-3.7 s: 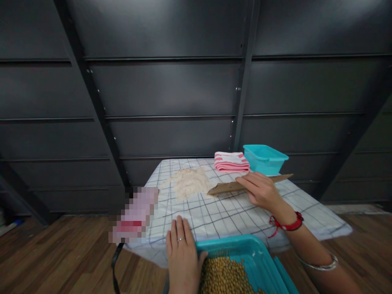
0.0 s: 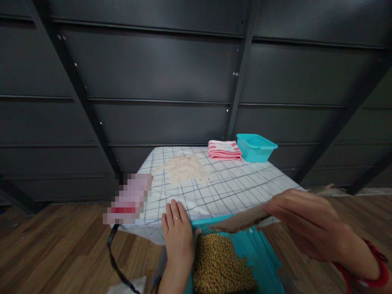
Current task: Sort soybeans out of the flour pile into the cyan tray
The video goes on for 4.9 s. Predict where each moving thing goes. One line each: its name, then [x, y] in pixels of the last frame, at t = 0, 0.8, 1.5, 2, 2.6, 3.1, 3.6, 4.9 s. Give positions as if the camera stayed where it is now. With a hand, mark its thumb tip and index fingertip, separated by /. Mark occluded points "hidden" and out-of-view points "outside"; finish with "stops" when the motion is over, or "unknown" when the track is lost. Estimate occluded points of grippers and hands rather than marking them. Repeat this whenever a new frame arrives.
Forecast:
brown cardboard piece: [263, 213] [232, 168] [232, 172] [239, 182] [244, 194] [257, 210] [273, 220] [224, 155]
left hand: [188, 225]/[179, 203] [188, 226]/[179, 203] [189, 224]/[185, 200] [188, 223]/[188, 201] stops
right hand: [282, 214]/[261, 215] [237, 169]/[221, 167] [239, 173]/[224, 171] [246, 184]/[229, 183] [260, 197]/[240, 198] [273, 214]/[254, 214] [298, 224]/[274, 219] [224, 154]/[213, 150]

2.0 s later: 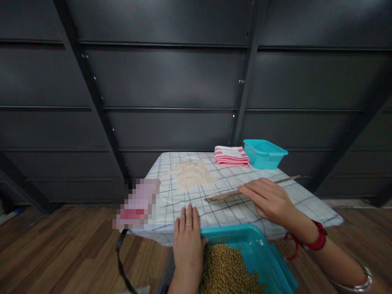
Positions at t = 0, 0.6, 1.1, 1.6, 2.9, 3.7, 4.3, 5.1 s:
brown cardboard piece: [248, 190] [254, 203] [269, 221] [287, 233] [232, 161] [222, 168] [216, 169] [221, 164]
right hand: [256, 193]/[238, 191] [272, 207]/[250, 207] [286, 226]/[266, 226] [316, 239]/[288, 232] [232, 161]/[220, 157] [226, 168]/[213, 165] [221, 168]/[208, 165] [228, 165]/[215, 161]

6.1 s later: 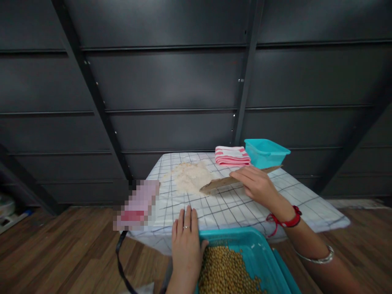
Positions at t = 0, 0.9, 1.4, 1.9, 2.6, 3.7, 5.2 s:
brown cardboard piece: [236, 180] [245, 192] [250, 199] [249, 198] [250, 198] [259, 217] [227, 163]
right hand: [246, 179]/[226, 176] [260, 193]/[240, 191] [264, 201]/[245, 203] [261, 198]/[243, 200] [262, 195]/[241, 192] [271, 215]/[249, 216] [227, 162]/[218, 159]

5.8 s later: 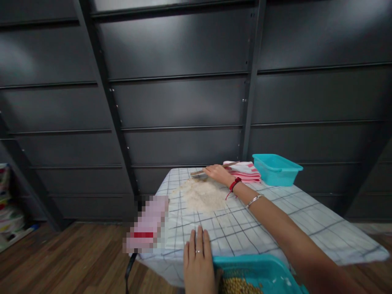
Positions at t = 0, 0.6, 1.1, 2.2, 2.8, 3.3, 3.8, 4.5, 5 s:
brown cardboard piece: [209, 171] [198, 170] [203, 174] [206, 172] [185, 176] [197, 172] [193, 179] [194, 184] [202, 171]
right hand: [206, 176]/[204, 172] [194, 176]/[193, 169] [206, 173]/[198, 173] [202, 173]/[197, 171] [186, 175]/[181, 174] [207, 168]/[196, 168] [201, 173]/[193, 174] [201, 175]/[194, 178] [211, 167]/[202, 168]

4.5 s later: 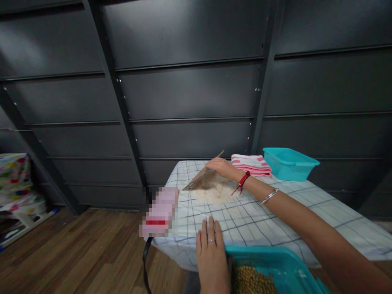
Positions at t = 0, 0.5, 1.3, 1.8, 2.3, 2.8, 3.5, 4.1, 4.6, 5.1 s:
brown cardboard piece: [205, 176] [212, 163] [212, 161] [210, 164] [197, 164] [215, 167] [214, 169] [213, 170] [218, 161] [219, 169]
right hand: [211, 167]/[205, 170] [221, 160]/[212, 160] [215, 161]/[208, 159] [212, 163]/[207, 163] [194, 169]/[192, 163] [223, 159]/[215, 161] [220, 161]/[214, 164] [222, 164]/[214, 166] [226, 160]/[219, 159] [227, 164]/[220, 165]

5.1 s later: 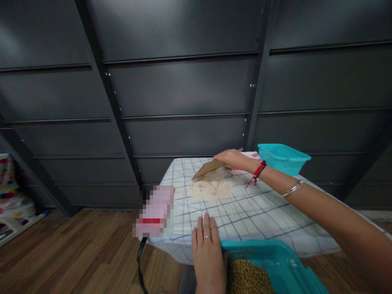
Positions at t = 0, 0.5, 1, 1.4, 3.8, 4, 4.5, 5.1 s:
brown cardboard piece: [214, 166] [217, 169] [221, 176] [227, 167] [207, 153] [207, 159] [208, 164] [205, 164]
right hand: [223, 161]/[215, 162] [221, 167]/[217, 169] [231, 171]/[224, 172] [244, 167]/[233, 162] [204, 160]/[204, 154] [204, 165]/[204, 159] [211, 165]/[208, 162] [207, 165]/[205, 162]

